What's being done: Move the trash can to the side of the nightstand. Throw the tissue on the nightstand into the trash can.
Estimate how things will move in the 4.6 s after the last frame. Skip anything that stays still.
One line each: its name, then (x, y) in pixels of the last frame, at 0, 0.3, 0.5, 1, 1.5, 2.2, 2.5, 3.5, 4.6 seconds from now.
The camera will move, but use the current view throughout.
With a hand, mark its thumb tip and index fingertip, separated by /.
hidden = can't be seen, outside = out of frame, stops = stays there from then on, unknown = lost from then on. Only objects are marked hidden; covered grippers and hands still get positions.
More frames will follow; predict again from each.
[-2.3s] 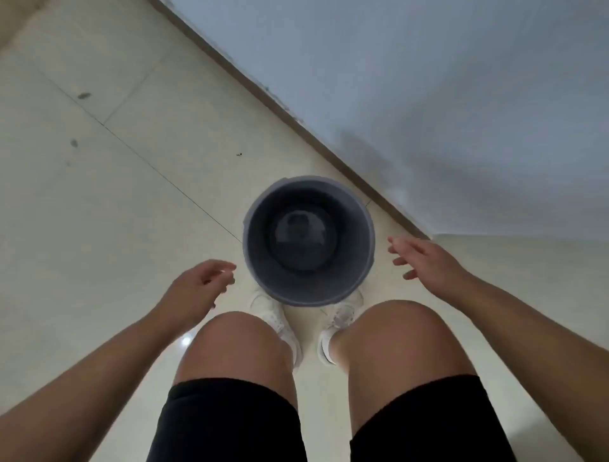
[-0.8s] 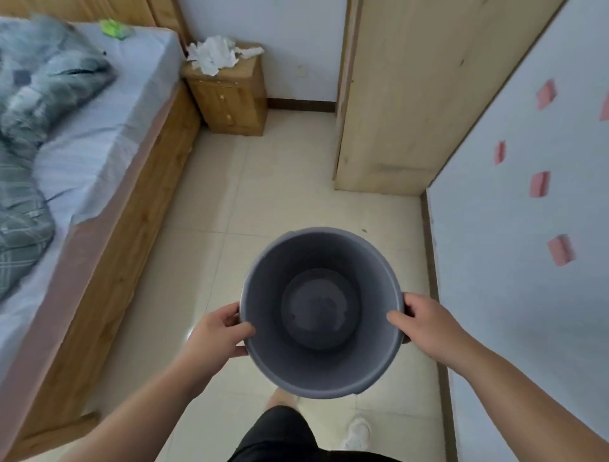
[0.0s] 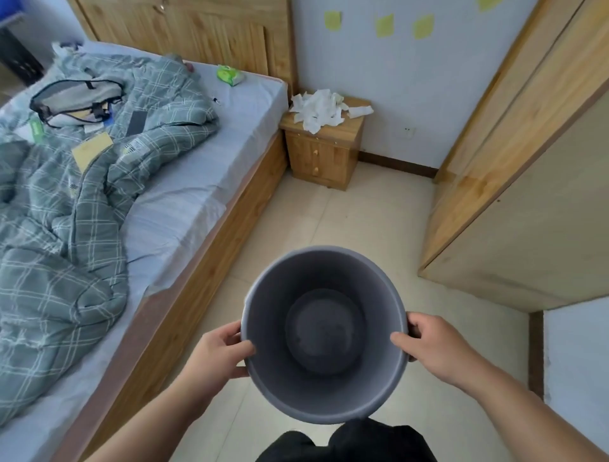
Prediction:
gray round trash can: (324, 333) (311, 227) (308, 189) (321, 115) (317, 122) (307, 180) stops
white tissue strip: (360, 111) (360, 111) (360, 111) (360, 111) (360, 111) (360, 111) (360, 111) (357, 118) (351, 124)
left hand: (255, 348)/(268, 326) (255, 244)/(259, 230) (259, 202)/(266, 189) (281, 122)/(286, 113) (288, 131)/(290, 118) (287, 191)/(288, 187) (285, 174)/(284, 175) (326, 106)/(329, 105) (308, 114)/(306, 114)
right hand: (393, 338)/(394, 342) (370, 221)/(369, 222) (361, 188)/(358, 189) (362, 120)/(361, 121) (351, 126)/(350, 128) (327, 178)/(326, 179) (332, 165)/(333, 166) (355, 90)/(353, 92) (339, 99)/(345, 100)

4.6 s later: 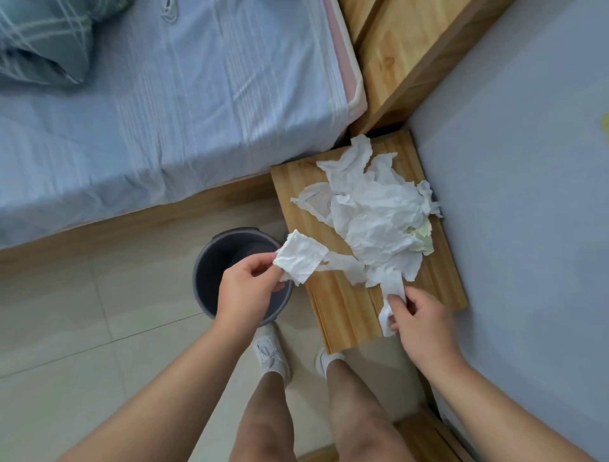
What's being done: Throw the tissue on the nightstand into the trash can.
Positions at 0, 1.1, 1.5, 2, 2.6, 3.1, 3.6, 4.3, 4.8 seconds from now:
white tissue strip: (391, 297) (258, 283) (258, 283) (258, 283) hidden hidden hidden hidden hidden
white tissue: (303, 256) (237, 275) (237, 275) (237, 275) (237, 275) hidden hidden hidden hidden
small white tissue: hidden (340, 255) (340, 255) (348, 266) (264, 278) (213, 295) hidden hidden hidden
white tissue: (383, 214) (383, 214) (383, 214) (392, 202) (394, 195) (255, 281) (241, 270) hidden hidden
white tissue: hidden hidden hidden hidden (352, 224) (352, 224) (352, 224) (352, 224) (358, 238)
white tissue: hidden hidden hidden hidden hidden (371, 248) (371, 248) (371, 248) (389, 244)
left hand: (285, 259)/(285, 255) (247, 300)/(247, 294) (355, 257)/(348, 231) (340, 263)/(342, 249) (258, 279)/(264, 270) (208, 303)/(213, 300) (223, 309)/(222, 298) (352, 230)/(350, 191) (345, 235)/(351, 228)
right hand: (390, 294)/(394, 317) (296, 277)/(292, 273) (388, 226)/(401, 190) (410, 206)/(406, 201) (400, 205)/(396, 230) (261, 280)/(266, 291) (270, 282)/(272, 274) (363, 270)/(380, 226) (403, 252)/(395, 246)

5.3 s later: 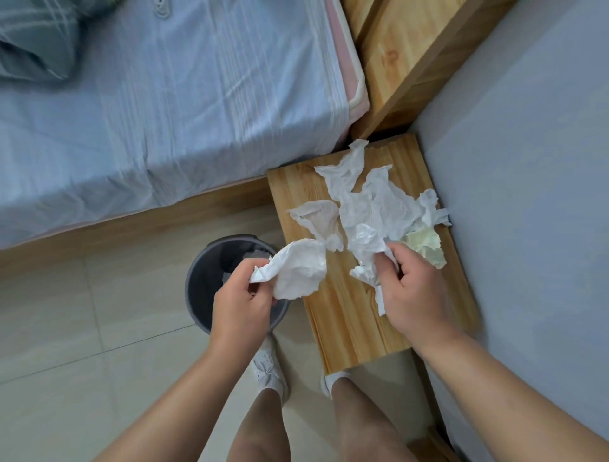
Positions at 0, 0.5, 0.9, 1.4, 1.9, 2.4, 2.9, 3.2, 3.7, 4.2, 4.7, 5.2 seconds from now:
white tissue: (295, 268) (204, 306) (219, 274) hidden hidden hidden hidden hidden hidden hidden hidden hidden
white tissue: (368, 251) (249, 285) (243, 290) hidden hidden hidden hidden hidden hidden hidden hidden hidden
white tissue: (318, 220) (318, 220) (318, 220) (318, 220) (326, 253) (274, 310) (211, 318) (221, 308) hidden hidden hidden hidden
white tissue: (386, 289) (386, 289) (386, 289) (386, 289) (390, 287) (369, 291) (253, 279) (250, 276) hidden hidden hidden hidden
white tissue: (358, 210) (358, 210) (358, 210) (358, 210) (358, 210) (358, 210) (358, 210) (358, 210) (358, 210) (358, 210) (365, 233) (353, 245)
crumpled pale yellow tissue: (424, 246) (424, 246) (424, 246) (424, 246) (424, 246) (424, 246) (424, 246) (424, 246) (424, 246) (424, 246) (431, 264) (434, 265)
left hand: (270, 274)/(277, 269) (187, 315)/(195, 317) (212, 316)/(209, 305) (305, 254)/(298, 238) (327, 252)/(324, 250) (277, 308)/(279, 313) (206, 312)/(213, 315) (215, 305)/(211, 301) (293, 262)/(293, 257) (370, 240)/(367, 200) (360, 236)/(362, 244) (324, 244)/(336, 249)
right hand: (376, 253)/(382, 278) (255, 284)/(249, 284) (258, 293)/(266, 276) (388, 272)/(399, 252) (394, 301)/(396, 301) (363, 302)/(367, 310) (247, 291)/(250, 288) (255, 291)/(264, 280) (374, 258)/(371, 259) (418, 264)/(440, 227) (420, 272)/(436, 251) (418, 280)/(439, 250)

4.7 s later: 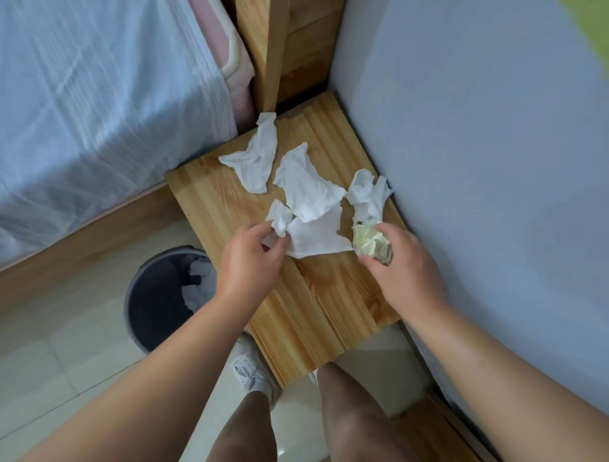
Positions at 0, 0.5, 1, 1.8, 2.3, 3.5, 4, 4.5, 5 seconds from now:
white tissue: (290, 225) (265, 249) (136, 322) (139, 332) hidden hidden hidden hidden hidden
crumpled pale yellow tissue: (372, 243) (356, 255) (192, 307) (162, 322) hidden hidden hidden hidden hidden
bunch of white tissues: (306, 184) (306, 184) (306, 184) (306, 184) (306, 184) (272, 259) (144, 351) (151, 343) (151, 322)
crumpled white tissue: (368, 195) (368, 195) (368, 195) (368, 195) (368, 195) (338, 257) (193, 310) (162, 312) hidden
left hand: (282, 231)/(287, 239) (229, 256)/(241, 260) (103, 350)/(112, 338) (129, 351)/(144, 347) (214, 267)/(198, 244) (271, 254)/(268, 263) (133, 344)/(133, 358) (144, 347)/(134, 330) (128, 360)/(121, 350)
right hand: (360, 255)/(376, 227) (341, 277)/(359, 237) (176, 341)/(196, 286) (184, 328)/(190, 291) (303, 257)/(308, 227) (338, 257)/(332, 254) (194, 310)/(182, 317) (166, 329)/(178, 304) (206, 320)/(219, 297)

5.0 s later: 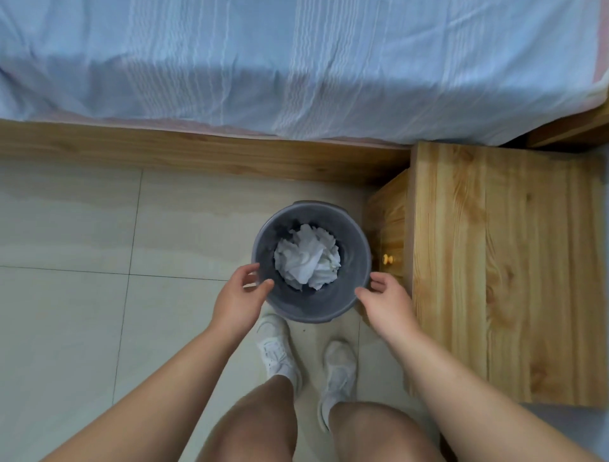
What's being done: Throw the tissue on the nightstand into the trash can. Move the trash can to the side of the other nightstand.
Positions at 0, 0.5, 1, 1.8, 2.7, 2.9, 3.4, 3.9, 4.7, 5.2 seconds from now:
gray round trash can: (311, 261) (310, 263) (283, 277) hidden hidden hidden hidden hidden hidden hidden
left hand: (270, 276)/(260, 263) (264, 292)/(259, 263) (206, 336)/(206, 284) unknown
right hand: (356, 285)/(368, 272) (350, 283)/(351, 272) (363, 295)/(359, 278) unknown

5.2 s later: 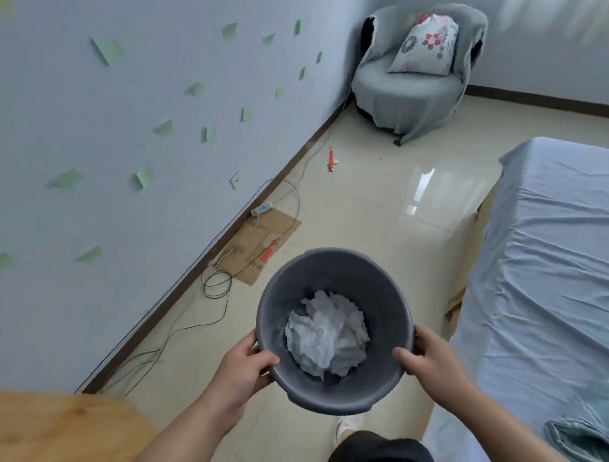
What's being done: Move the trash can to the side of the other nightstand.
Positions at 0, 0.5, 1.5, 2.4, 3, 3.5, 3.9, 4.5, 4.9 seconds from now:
gray round trash can: (335, 331) (349, 199) (426, 81) (501, 23) outside outside outside outside outside
left hand: (273, 367)/(282, 338) (302, 218)/(307, 201) (390, 86)/(396, 77) (464, 29)/(474, 23) (540, 0)/outside outside outside outside outside
right hand: (394, 353)/(389, 336) (391, 214)/(392, 203) (454, 95)/(455, 91) (521, 35)/(524, 27) (603, 3)/outside outside outside outside outside

